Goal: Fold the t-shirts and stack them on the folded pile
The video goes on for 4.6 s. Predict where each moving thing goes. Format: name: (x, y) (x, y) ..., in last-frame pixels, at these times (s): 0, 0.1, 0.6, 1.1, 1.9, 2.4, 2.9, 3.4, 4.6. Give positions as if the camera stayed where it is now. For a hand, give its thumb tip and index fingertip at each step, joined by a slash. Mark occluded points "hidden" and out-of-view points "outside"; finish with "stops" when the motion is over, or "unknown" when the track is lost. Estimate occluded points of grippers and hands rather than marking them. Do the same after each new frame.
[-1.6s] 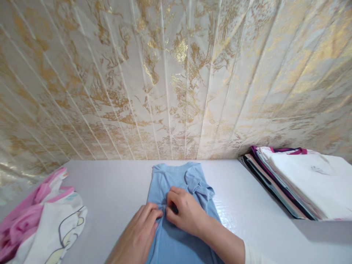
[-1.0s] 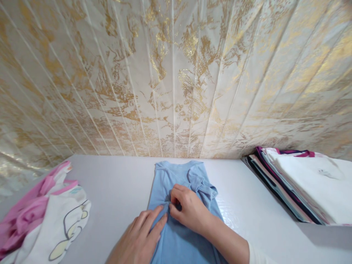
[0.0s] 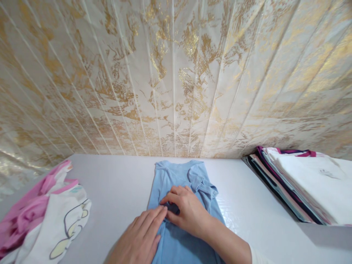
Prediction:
light blue t-shirt: (185, 226) (185, 226) (185, 226) (184, 227) (186, 226) (185, 215) (184, 216) stops
left hand: (157, 233)/(167, 213) (158, 233)/(168, 213) (154, 231)/(166, 216) (153, 227)/(167, 213) (158, 232)/(169, 216) (181, 186)/(188, 189) (175, 183)/(182, 167) (172, 184)/(178, 183) (181, 190)/(189, 191)
right hand: (166, 212)/(162, 207) (167, 212)/(162, 207) (165, 207)/(159, 189) (170, 200)/(164, 184) outside (200, 190)/(195, 175) (200, 169)/(194, 164) (206, 178)/(195, 171) (199, 160)/(192, 158)

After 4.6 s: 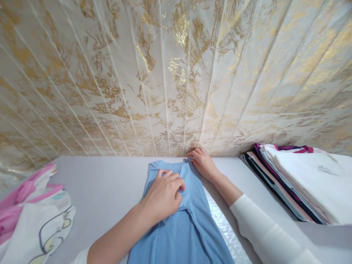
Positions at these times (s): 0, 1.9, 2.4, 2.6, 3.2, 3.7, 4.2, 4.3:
light blue t-shirt: (176, 219) (179, 218) (178, 219) (180, 216) (188, 212) (187, 216) (184, 215) (184, 216)
right hand: (194, 159)/(187, 157) (200, 167)/(190, 162) (189, 178)/(184, 179) (203, 166)/(201, 167) (218, 174)/(215, 165) (215, 171)/(207, 162) (207, 166)/(198, 161) (205, 166)/(196, 162)

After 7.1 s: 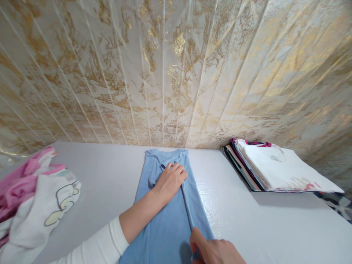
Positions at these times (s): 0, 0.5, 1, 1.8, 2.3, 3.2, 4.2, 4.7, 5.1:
light blue t-shirt: (169, 209) (167, 200) (168, 192) (168, 188) stops
left hand: (182, 175)/(185, 180) (203, 241)/(211, 233) (187, 217)/(199, 219) (155, 160)/(158, 161) (162, 164)/(171, 166) (179, 181)/(180, 184) (174, 182)/(179, 178) (176, 176)/(181, 175) (178, 178)/(179, 177)

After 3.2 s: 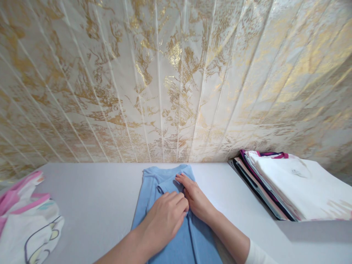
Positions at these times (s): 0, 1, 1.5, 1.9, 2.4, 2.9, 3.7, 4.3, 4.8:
left hand: (184, 211)/(186, 216) (179, 211)/(184, 206) (180, 203)/(186, 201) (182, 205)/(184, 204) (179, 205)/(186, 206) (179, 204)/(181, 204) (180, 235)/(191, 214) (160, 187)/(166, 188) (154, 184)/(160, 187)
right hand: (187, 191)/(175, 179) (193, 212)/(183, 199) (195, 210)/(186, 197) (193, 211)/(185, 197) (195, 213)/(185, 199) (191, 212)/(185, 207) (194, 205)/(189, 198) (194, 209)/(183, 205) (191, 220)/(184, 216)

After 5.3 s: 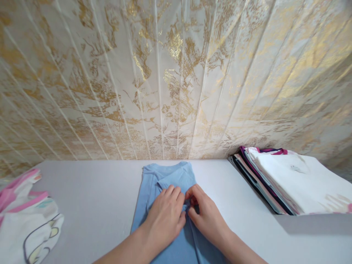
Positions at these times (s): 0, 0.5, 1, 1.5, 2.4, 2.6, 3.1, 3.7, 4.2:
light blue t-shirt: (171, 221) (171, 219) (170, 212) stops
left hand: (182, 211)/(184, 207) (184, 207)/(188, 207) (186, 227)/(192, 213) (170, 201)/(174, 204) (168, 201)/(170, 205) (172, 197)/(171, 201) (192, 202)/(194, 181) (202, 208)/(199, 188) (142, 166)/(147, 165)
right hand: (196, 210)/(186, 203) (196, 210)/(190, 206) (201, 201)/(188, 206) (187, 199)/(171, 187) (188, 197)/(172, 187) (188, 197)/(172, 191) (197, 175)/(189, 165) (192, 167)/(183, 160) (166, 189)/(163, 174)

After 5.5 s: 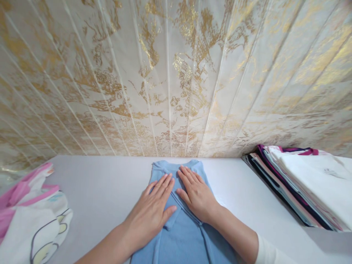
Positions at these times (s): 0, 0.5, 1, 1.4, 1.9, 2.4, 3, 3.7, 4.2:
light blue t-shirt: (179, 219) (180, 216) (179, 214) (180, 213) (179, 211) (179, 213) (178, 214) (179, 215) (181, 215)
left hand: (175, 207)/(177, 182) (190, 246)/(199, 206) (194, 221)/(201, 208) (194, 210)/(202, 207) (194, 206)/(200, 203) (198, 213)/(201, 210) (215, 258)/(205, 211) (204, 241)/(213, 225) (181, 197)/(186, 201)
right hand: (178, 191)/(176, 173) (190, 180)/(184, 167) (209, 199)/(200, 190) (211, 202)/(200, 188) (212, 212)/(196, 191) (210, 205)/(195, 196) (211, 205)/(196, 193) (210, 205)/(196, 197) (205, 201)/(196, 197)

